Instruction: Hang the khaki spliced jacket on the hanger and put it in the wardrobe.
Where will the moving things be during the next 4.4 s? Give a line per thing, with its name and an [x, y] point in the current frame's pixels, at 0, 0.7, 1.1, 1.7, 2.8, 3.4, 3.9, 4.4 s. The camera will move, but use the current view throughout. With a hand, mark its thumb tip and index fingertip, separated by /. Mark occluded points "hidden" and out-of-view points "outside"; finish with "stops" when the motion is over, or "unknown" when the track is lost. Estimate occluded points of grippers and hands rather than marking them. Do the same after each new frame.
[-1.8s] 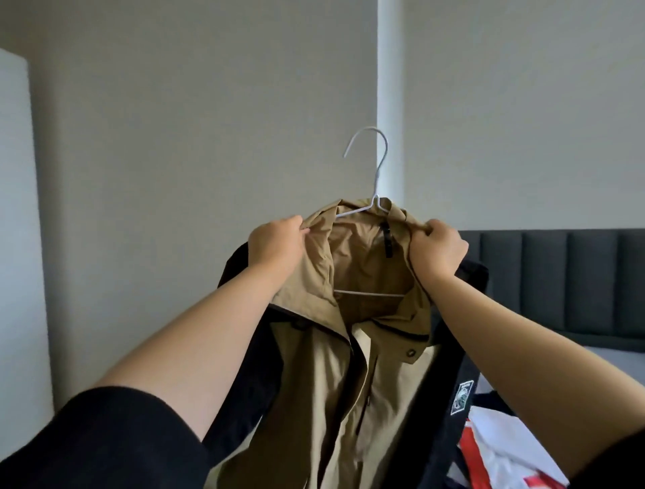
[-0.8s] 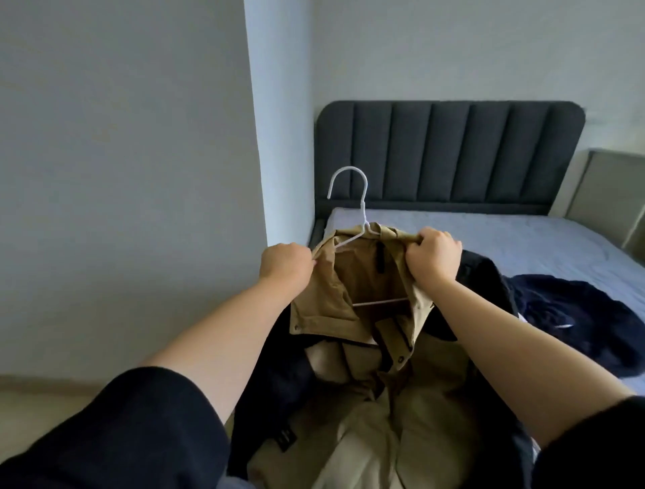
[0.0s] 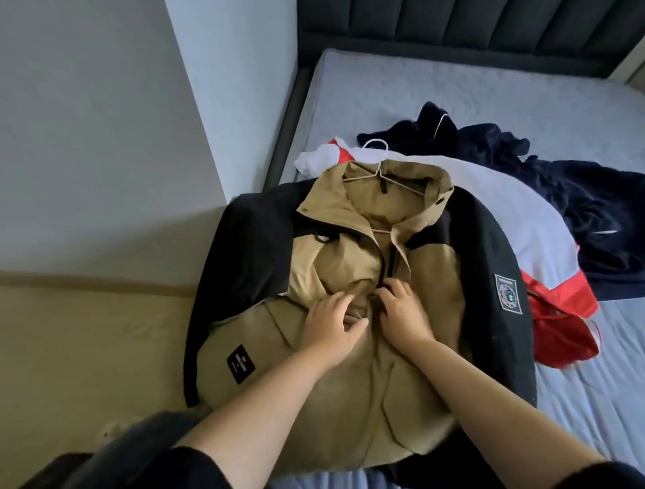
khaki and black jacket: [363, 323] [362, 335] [359, 334] [359, 331] [357, 358] [359, 365] [361, 363] [358, 373]
left hand: [362, 315]/[352, 290] [346, 372]/[356, 359] [345, 373]/[348, 359] [350, 357]/[340, 358] [355, 349]/[354, 347] [352, 316]/[329, 287] [356, 313]/[344, 319] [342, 294]/[301, 305]
right hand: [388, 310]/[379, 295] [383, 327]/[383, 324] [359, 339]/[381, 345] [382, 325]/[380, 344] [381, 320]/[375, 336] [384, 263]/[378, 278] [404, 248]/[390, 261] [344, 248]/[333, 269]

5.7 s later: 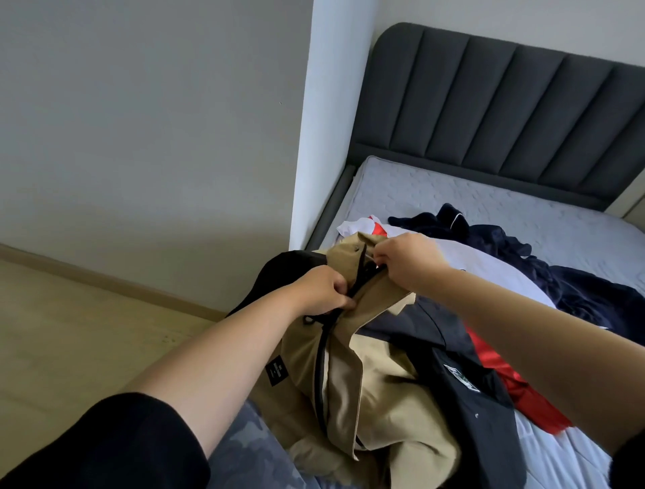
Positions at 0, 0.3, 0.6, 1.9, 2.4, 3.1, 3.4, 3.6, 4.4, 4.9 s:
khaki and black jacket: [373, 363] [371, 365] [371, 370] [200, 124] outside outside outside outside outside outside
left hand: [353, 303]/[337, 304] [337, 308]/[326, 308] [328, 313]/[319, 314] outside/[180, 5] outside outside outside unknown
right hand: [385, 256]/[379, 267] [386, 244]/[380, 257] [372, 276]/[355, 276] outside outside outside outside outside outside outside

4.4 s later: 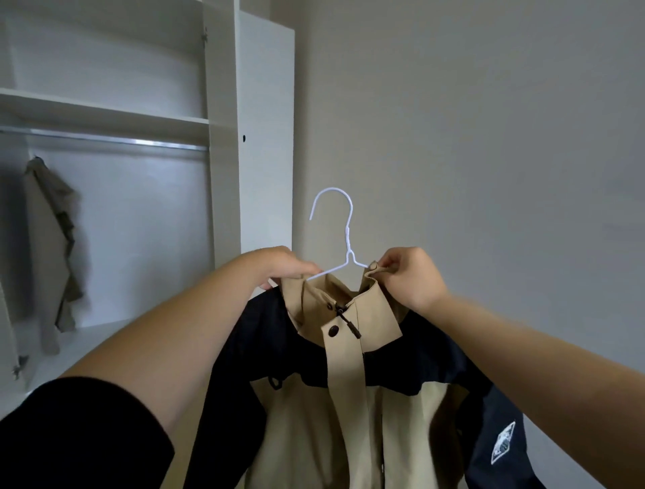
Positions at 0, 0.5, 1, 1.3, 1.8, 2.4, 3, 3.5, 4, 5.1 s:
khaki and black jacket: [358, 393] [369, 394] [375, 401] [337, 392] [339, 402] [423, 431] [429, 452] [443, 461] [453, 455] [446, 453]
white wire hanger: [350, 257] [370, 262] [362, 248] [338, 244] [379, 270] [432, 285] [450, 313] [455, 327] [479, 316] [468, 317]
left hand: [320, 267]/[299, 273] [328, 253]/[333, 259] [339, 255]/[328, 279] [313, 254]/[305, 277] [353, 276]/[340, 299] [402, 288]/[388, 310] [419, 323]/[398, 330] [429, 324]/[434, 335] [414, 281]/[400, 315] [392, 289]/[387, 322]
right hand: [371, 272]/[377, 277] [392, 278]/[399, 286] [441, 293]/[447, 290] [376, 275]/[367, 285] [382, 322]/[370, 309] [479, 273]/[469, 283] [478, 299]/[500, 336] [483, 307]/[484, 340] [512, 307]/[533, 341] [522, 356]/[497, 357]

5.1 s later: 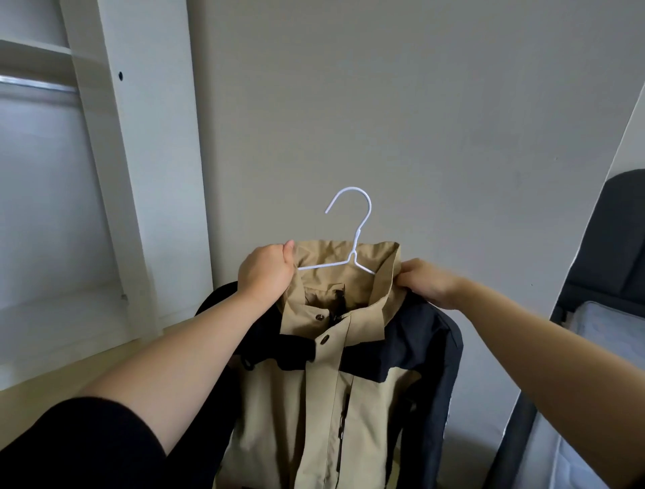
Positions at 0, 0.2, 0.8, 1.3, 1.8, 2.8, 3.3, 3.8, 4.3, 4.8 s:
khaki and black jacket: [333, 373] [328, 373] [339, 385] [296, 386] [242, 348] [41, 250] outside outside outside outside
white wire hanger: [353, 256] [350, 258] [364, 246] [261, 267] [204, 230] [23, 45] outside outside outside outside
left hand: [285, 237]/[281, 269] [277, 235]/[275, 268] [310, 250]/[308, 241] [266, 309]/[254, 276] [209, 257]/[211, 240] outside outside outside outside outside
right hand: [395, 284]/[377, 288] [384, 292]/[383, 299] [414, 278]/[412, 291] [296, 289]/[293, 297] [229, 252]/[225, 258] [3, 84]/outside outside outside outside outside

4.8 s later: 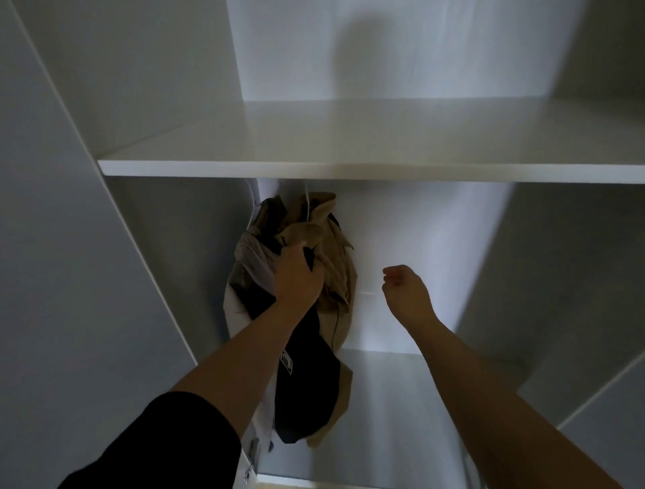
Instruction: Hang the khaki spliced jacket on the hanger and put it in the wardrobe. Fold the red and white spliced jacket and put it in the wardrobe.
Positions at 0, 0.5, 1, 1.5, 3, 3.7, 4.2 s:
khaki and black jacket: [312, 323] [309, 310] [309, 310] [309, 310] hidden hidden hidden
white wire hanger: [307, 212] [351, 242] [351, 242] hidden hidden hidden hidden
left hand: [313, 264]/[302, 245] [622, 484]/[564, 381] unknown
right hand: [388, 285]/[384, 271] outside unknown

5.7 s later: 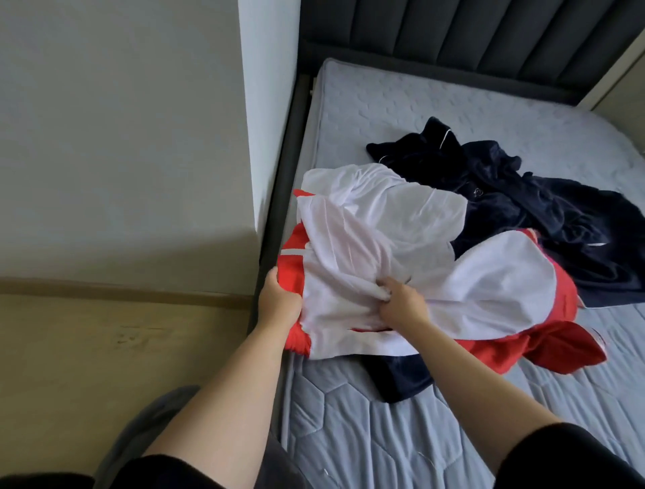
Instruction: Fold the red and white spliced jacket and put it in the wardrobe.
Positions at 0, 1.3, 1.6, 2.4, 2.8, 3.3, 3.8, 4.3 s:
red and white jacket: [413, 277] [358, 308] [350, 307] [356, 306] [350, 304] [350, 305] [349, 301] [350, 299]
left hand: [290, 291]/[283, 268] [269, 285]/[275, 283] [257, 291]/[230, 260] [284, 282]/[284, 288] [217, 281]/[196, 272] [295, 350]/[324, 313] [289, 274]/[277, 285] [293, 263]/[293, 282]
right hand: [388, 303]/[375, 287] [320, 287]/[316, 275] [392, 334]/[385, 282] [374, 310]/[368, 319] [377, 313]/[374, 323] [384, 312]/[376, 313] [385, 313]/[389, 295] [357, 257]/[361, 291]

